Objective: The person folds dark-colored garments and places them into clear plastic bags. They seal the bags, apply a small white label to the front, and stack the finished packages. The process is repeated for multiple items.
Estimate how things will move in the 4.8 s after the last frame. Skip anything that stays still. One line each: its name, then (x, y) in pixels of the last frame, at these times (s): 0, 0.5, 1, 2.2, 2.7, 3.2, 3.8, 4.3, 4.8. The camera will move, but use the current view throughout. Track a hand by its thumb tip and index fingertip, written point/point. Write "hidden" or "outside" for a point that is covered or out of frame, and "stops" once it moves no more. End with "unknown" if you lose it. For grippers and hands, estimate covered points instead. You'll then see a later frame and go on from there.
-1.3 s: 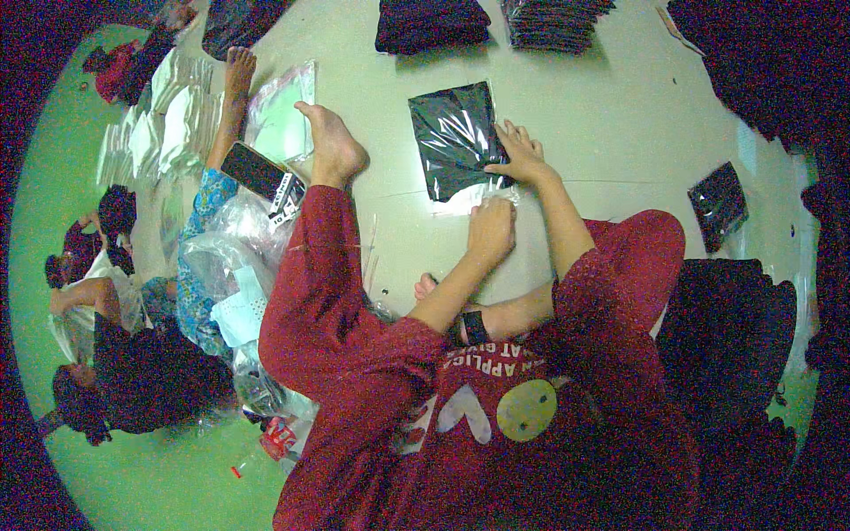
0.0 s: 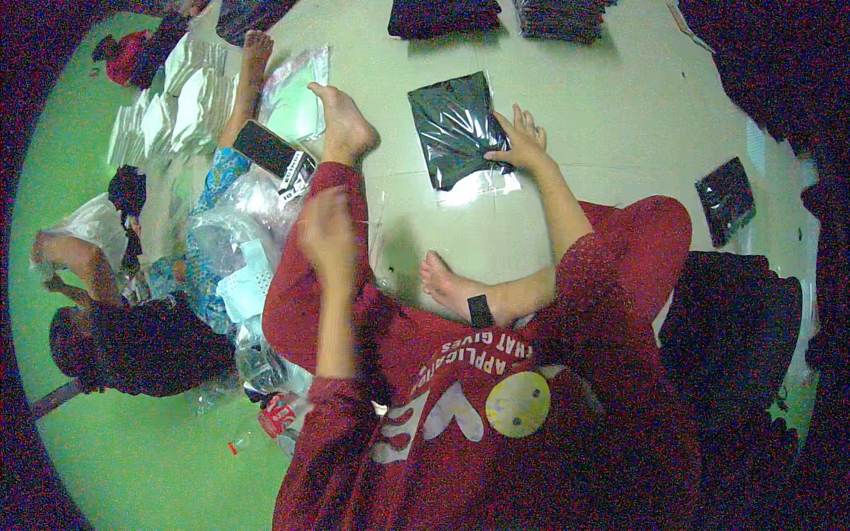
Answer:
black garment in clear plastic bag: (460, 134) (459, 134) (461, 133) (465, 133) (470, 132) (490, 162) (467, 194) (446, 194) (476, 153)
left hand: (338, 207)/(337, 202) (524, 187)/(518, 180) (507, 198)/(505, 191) (205, 277)/(200, 271) (449, 196)/(451, 178) (448, 138)/(440, 132) (352, 190)/(332, 183) (332, 186)/(317, 184) (397, 132)/(399, 128)
right hand: (487, 161)/(495, 113) (488, 163)/(495, 115) (486, 160)/(497, 114) (492, 159)/(500, 114) (580, 137)/(584, 107) (607, 138)/(607, 90) (575, 201)/(556, 113) (547, 164)/(532, 148) (530, 129)/(527, 133)

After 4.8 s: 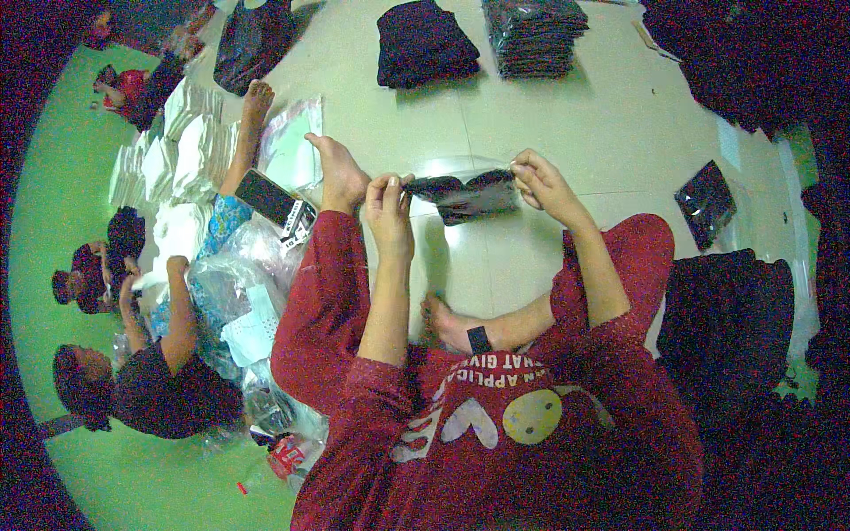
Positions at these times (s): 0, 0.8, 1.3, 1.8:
black garment in clear plastic bag: (465, 195) (456, 162) stops
left hand: (392, 180)/(393, 176) (416, 199)/(417, 200) (427, 218)/(421, 208) (456, 208)/(455, 188)
right hand: (512, 167)/(511, 172) (507, 193)/(507, 194) stops

